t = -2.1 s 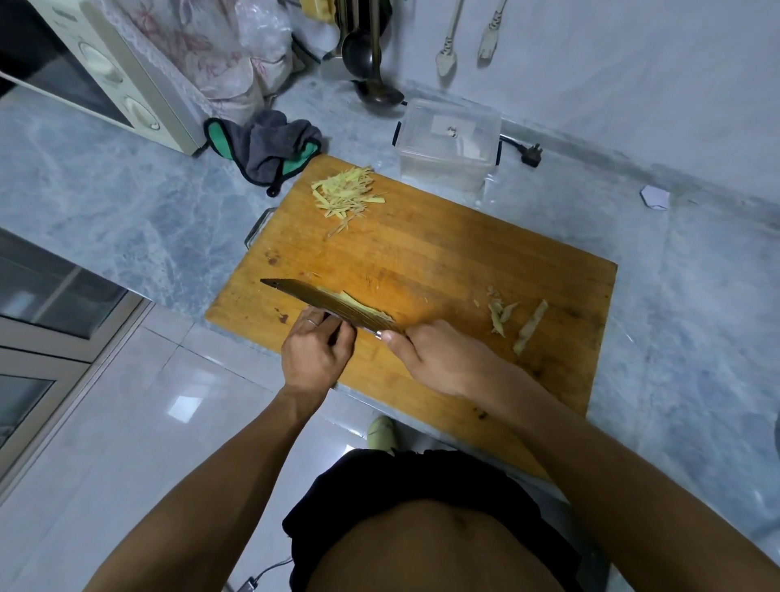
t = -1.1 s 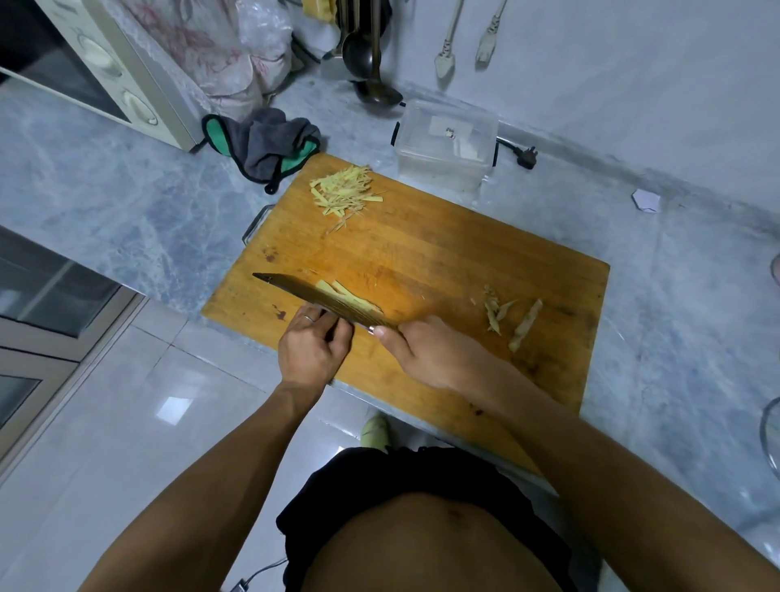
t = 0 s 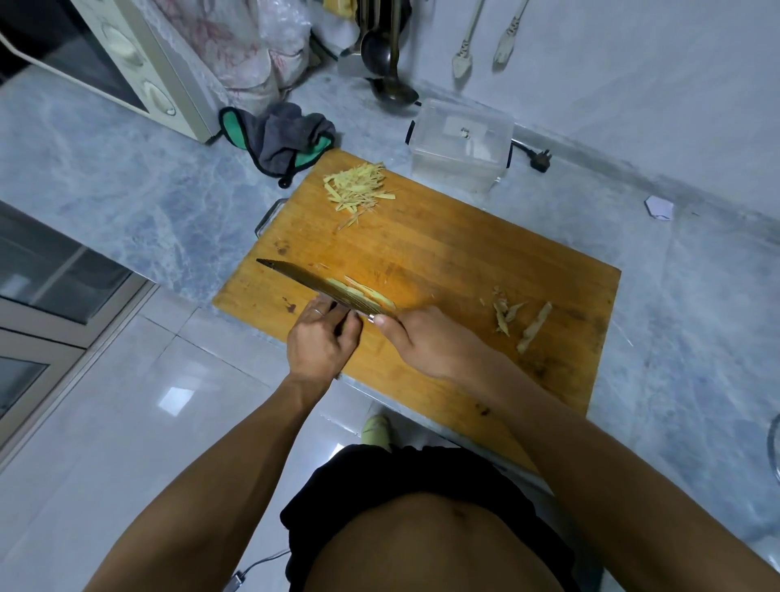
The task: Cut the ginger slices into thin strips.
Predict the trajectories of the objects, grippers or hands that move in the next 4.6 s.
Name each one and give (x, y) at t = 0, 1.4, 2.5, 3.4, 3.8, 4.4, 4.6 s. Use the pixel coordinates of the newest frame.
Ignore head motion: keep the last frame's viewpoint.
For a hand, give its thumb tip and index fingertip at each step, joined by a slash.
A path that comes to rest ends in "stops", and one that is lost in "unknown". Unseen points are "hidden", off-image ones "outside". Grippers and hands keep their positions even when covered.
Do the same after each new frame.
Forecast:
right hand: (376, 312)/(401, 348) (388, 316)/(418, 356) (380, 314)/(415, 354) (376, 318)/(399, 349) (385, 316)/(416, 358) (380, 320)/(409, 357) (364, 313)/(390, 349)

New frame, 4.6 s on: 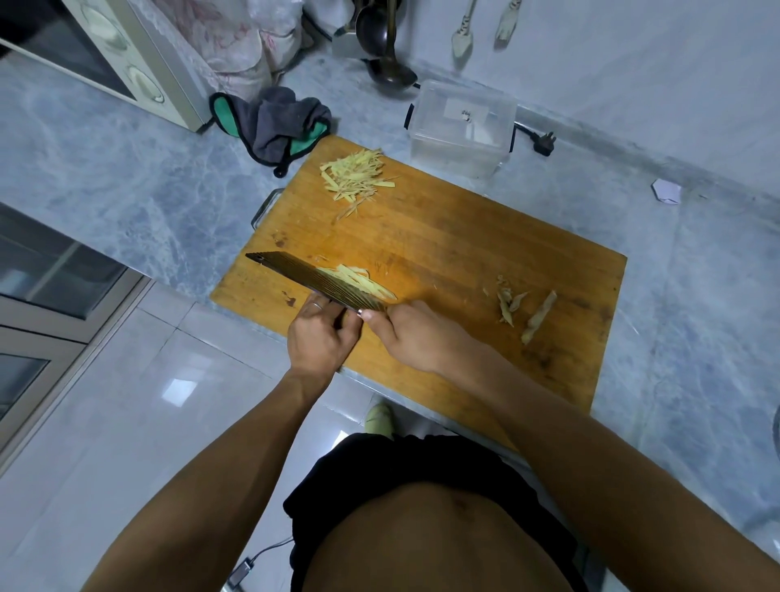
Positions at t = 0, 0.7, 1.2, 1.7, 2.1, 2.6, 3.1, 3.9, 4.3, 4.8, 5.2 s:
patterned kitchen cleaver: (325, 287) (343, 292) (335, 288) (336, 288) (331, 286) (341, 286) (329, 283) (344, 285) stops
left hand: (349, 311)/(343, 322) (349, 308)/(348, 309) (351, 305)/(346, 312) (349, 308)/(344, 311) (350, 307)/(344, 312) (347, 306)/(346, 307) (343, 307)/(341, 315) (340, 304)/(349, 295) stops
right hand: (365, 306)/(393, 342) (386, 309)/(426, 349) (376, 306)/(409, 345) (377, 307)/(407, 348) (369, 303)/(397, 344) (380, 301)/(414, 345) (370, 301)/(392, 338) (386, 301)/(424, 346) (380, 302)/(411, 345) (389, 303)/(425, 348) (384, 301)/(419, 344)

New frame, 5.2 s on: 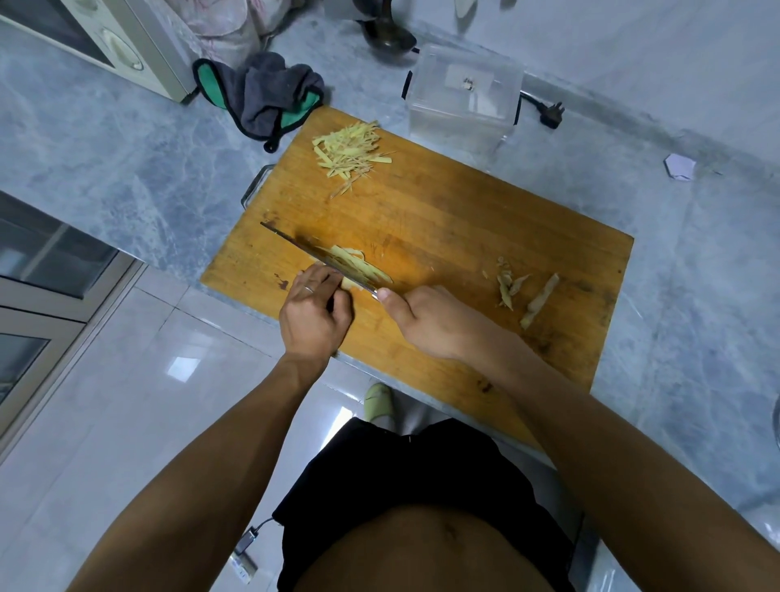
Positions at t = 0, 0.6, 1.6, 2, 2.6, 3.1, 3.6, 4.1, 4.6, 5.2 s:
patterned kitchen cleaver: (338, 267) (341, 270) (340, 266) (342, 274) (332, 274) (338, 280) (324, 276) (337, 279) (327, 279) (331, 283)
left hand: (331, 287)/(341, 280) (333, 292)/(339, 281) (331, 295)/(336, 280) (333, 295)/(338, 282) (331, 295)/(338, 290) (334, 297)/(340, 285) (331, 297)/(332, 303) (330, 298)/(341, 288) (332, 297)/(336, 291) (333, 301)/(340, 302)
right hand: (378, 286)/(414, 331) (388, 292)/(424, 338) (384, 286)/(421, 329) (387, 290)/(426, 334) (373, 296)/(407, 340) (381, 295)/(419, 340) (366, 299)/(397, 338) (379, 296)/(416, 342) (369, 302)/(400, 345) (374, 304)/(411, 348)

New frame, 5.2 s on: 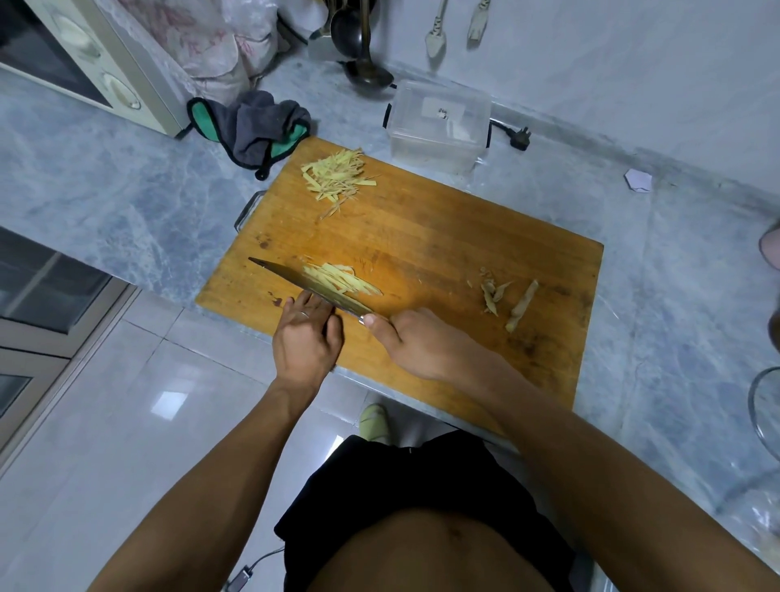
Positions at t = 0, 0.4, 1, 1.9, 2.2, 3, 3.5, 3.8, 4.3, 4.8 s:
patterned kitchen cleaver: (324, 294) (305, 289) (319, 292) (323, 295) (320, 296) (320, 296) (318, 296) (322, 299) stops
left hand: (326, 315)/(333, 316) (326, 316)/(324, 333) (324, 316)/(330, 316) (323, 317)/(332, 316) (325, 315)/(326, 325) (327, 322)/(336, 313) (328, 322)/(334, 321) (328, 324)/(338, 320) (331, 325)/(336, 323) (332, 328)/(335, 327)
right hand: (366, 312)/(403, 353) (344, 309)/(369, 344) (360, 311)/(398, 351) (363, 314)/(399, 352) (363, 317)/(393, 354) (364, 310)/(403, 351) (359, 315)/(394, 350) (364, 315)/(402, 354) (369, 319)/(409, 356) (364, 319)/(399, 357)

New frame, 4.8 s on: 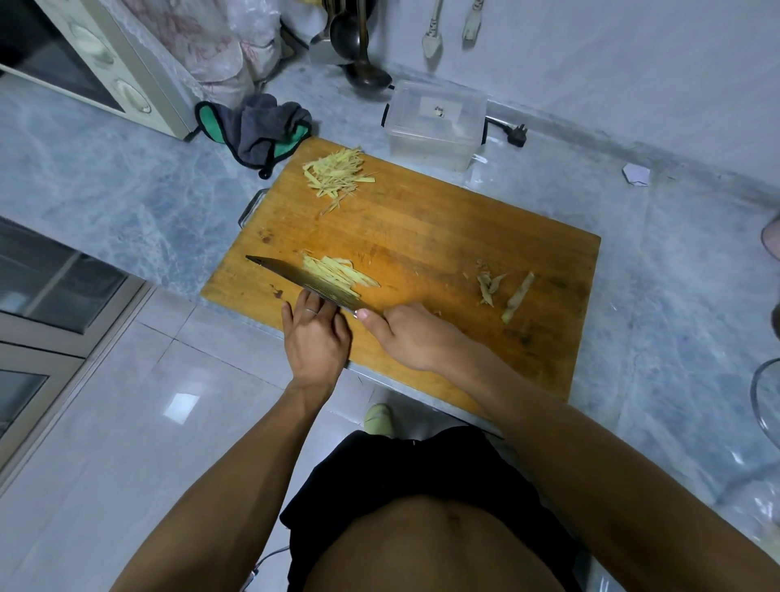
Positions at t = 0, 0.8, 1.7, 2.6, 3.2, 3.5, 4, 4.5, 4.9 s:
patterned kitchen cleaver: (319, 288) (319, 291) (318, 289) (317, 289) (332, 263) (356, 272) (366, 307) (408, 260) (409, 242)
left hand: (330, 319)/(333, 318) (331, 317)/(332, 321) (331, 317)/(334, 320) (329, 311)/(333, 318) (326, 305)/(333, 296) (298, 277)/(302, 273) (357, 270)/(360, 265) (319, 265)/(322, 263) (325, 292)/(354, 252)
right hand: (359, 306)/(393, 344) (362, 311)/(397, 347) (357, 307)/(390, 345) (358, 309)/(391, 345) (377, 285)/(405, 329) (392, 297)/(435, 323) (398, 346)/(434, 326) (439, 297)/(477, 326) (440, 281)/(469, 314)

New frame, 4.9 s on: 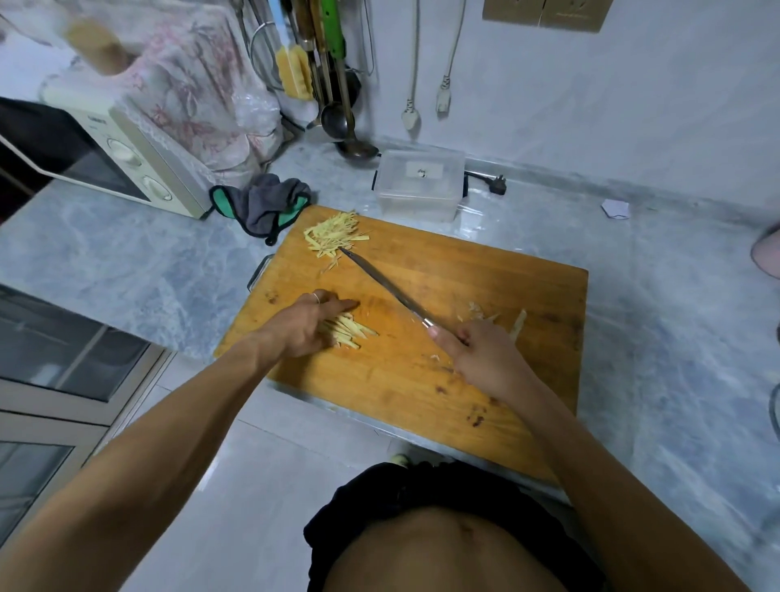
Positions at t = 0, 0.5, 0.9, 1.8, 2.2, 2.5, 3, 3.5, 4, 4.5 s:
patterned kitchen cleaver: (397, 293) (396, 277) (397, 245) (406, 241) (400, 250) (397, 252) (419, 269) (400, 325) (416, 345) (498, 312)
stack of ginger slices: (345, 330) (339, 306) (337, 237) hidden hidden hidden hidden hidden hidden hidden
pile of thin ginger strips: (334, 234) (334, 234) (334, 234) (348, 242) (351, 261) (349, 262) (340, 263) stops
left hand: (328, 344)/(352, 305) (331, 316)/(334, 308) (328, 251)/(327, 241) (342, 249)/(345, 226) (339, 280)/(349, 248) (338, 277)/(337, 248) (321, 317)/(326, 306) (325, 364)/(337, 353) (367, 342)/(384, 337) (395, 321)/(409, 319)
right hand: (429, 326)/(460, 355) (426, 304)/(457, 334) (425, 269)/(448, 308) (432, 265)/(451, 300) (426, 273)/(444, 312) (423, 274)/(441, 313) (448, 296)/(469, 336) (436, 345)/(445, 385) (458, 364)/(459, 409) (530, 353)/(516, 396)

